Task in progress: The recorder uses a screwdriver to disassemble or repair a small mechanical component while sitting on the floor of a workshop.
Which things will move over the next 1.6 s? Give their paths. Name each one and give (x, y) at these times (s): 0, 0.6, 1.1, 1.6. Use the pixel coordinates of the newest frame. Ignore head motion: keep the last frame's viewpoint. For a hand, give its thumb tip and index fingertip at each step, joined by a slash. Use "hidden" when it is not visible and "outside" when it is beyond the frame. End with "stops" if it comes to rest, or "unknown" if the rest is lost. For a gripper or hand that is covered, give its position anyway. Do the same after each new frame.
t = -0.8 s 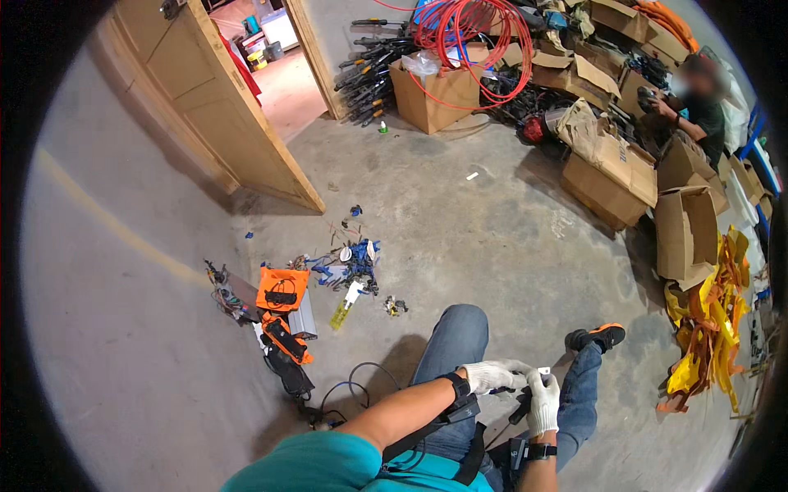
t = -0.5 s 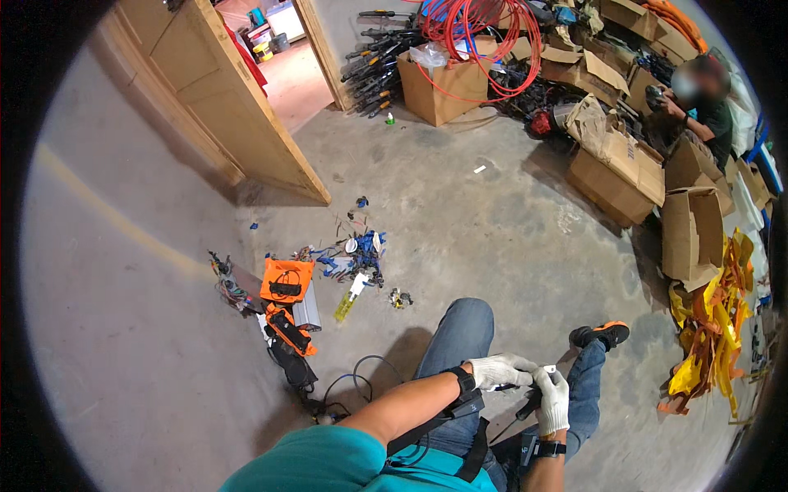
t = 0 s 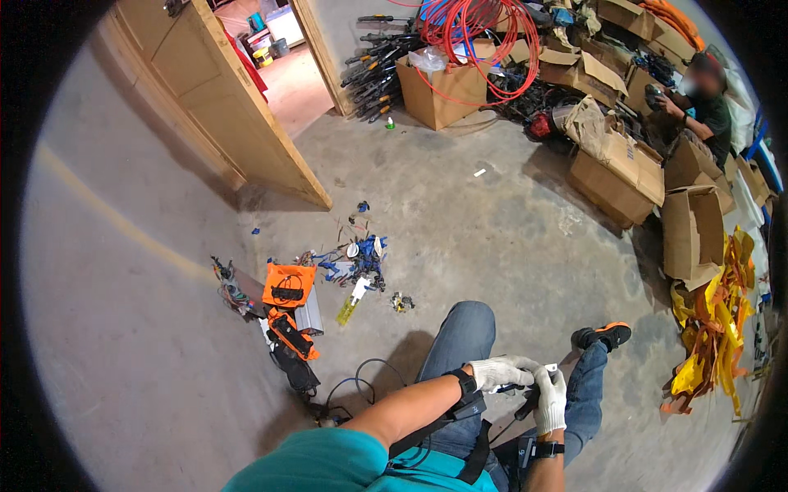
left hand: (535, 381)/(544, 377) (540, 378)/(530, 384) (540, 378)/(539, 380) (542, 371)/(541, 380)

